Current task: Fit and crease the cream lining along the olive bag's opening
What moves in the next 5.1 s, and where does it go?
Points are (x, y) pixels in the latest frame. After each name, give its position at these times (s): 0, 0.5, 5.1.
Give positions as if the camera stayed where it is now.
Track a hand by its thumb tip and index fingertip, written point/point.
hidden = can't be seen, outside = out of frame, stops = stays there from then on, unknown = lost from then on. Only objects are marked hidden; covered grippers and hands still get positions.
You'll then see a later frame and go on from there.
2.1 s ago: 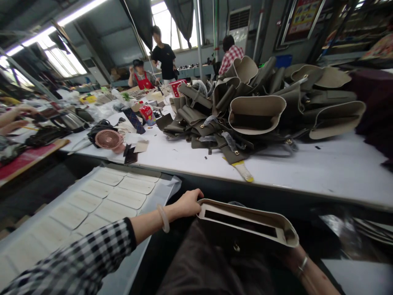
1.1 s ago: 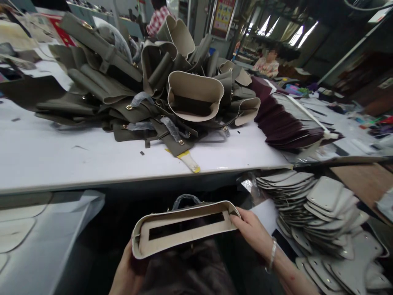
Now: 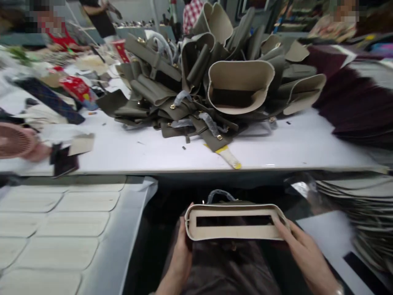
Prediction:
right hand: (273, 221)/(268, 217) (276, 218)/(271, 225) unknown

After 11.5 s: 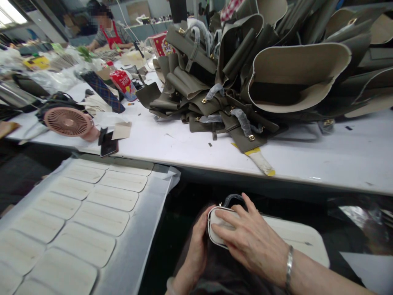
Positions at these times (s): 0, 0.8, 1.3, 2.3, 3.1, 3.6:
olive bag with cream interior: (236, 261) (240, 266) (243, 269) (247, 271) (271, 267) (270, 250)
cream oblong lining panel: (268, 238) (270, 242) (273, 242) (273, 243) (269, 242) (275, 243)
left hand: (204, 217)/(212, 209) (207, 220)/(212, 209) (209, 220)/(213, 210) (214, 222)/(217, 211) (219, 221)/(224, 206) (338, 292)/(335, 261)
right hand: (227, 236)/(216, 231) (227, 239)/(216, 233) (224, 235)/(218, 236) (229, 237)/(215, 221) (328, 211)/(317, 204) unknown

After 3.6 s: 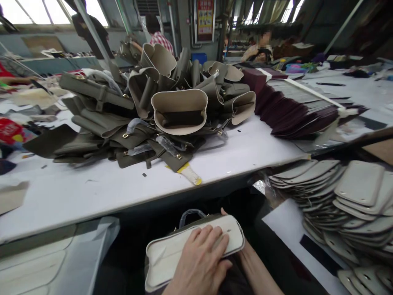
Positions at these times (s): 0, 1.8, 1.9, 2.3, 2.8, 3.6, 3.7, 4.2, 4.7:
olive bag with cream interior: (195, 258) (194, 264) (193, 265) (192, 265) (190, 266) (189, 264) (188, 262) (188, 260) (187, 258)
left hand: (233, 263)/(232, 236) (234, 244)/(239, 237) (233, 246)/(239, 240) (231, 248)/(240, 237) (230, 246)/(237, 241) (227, 243)/(236, 239) (224, 240)/(235, 237) (227, 246)/(236, 243) (223, 250)/(233, 242)

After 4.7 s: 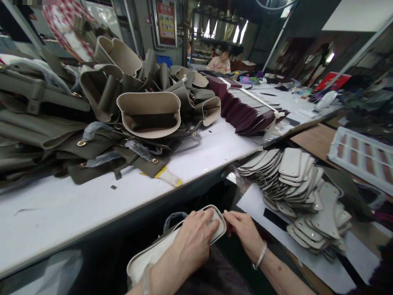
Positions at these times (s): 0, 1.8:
left hand: (210, 238)/(217, 228) (135, 278)/(138, 243)

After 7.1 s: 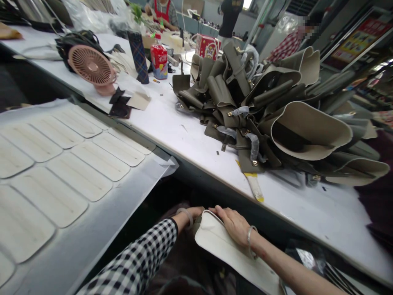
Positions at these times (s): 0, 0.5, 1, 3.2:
olive bag with cream interior: (230, 269) (230, 268) (234, 271) (246, 267)
cream oblong lining panel: (238, 252) (238, 251) (241, 257) (250, 255)
right hand: (217, 207)/(212, 217) (213, 210)/(201, 209) (218, 218)/(208, 205) unknown

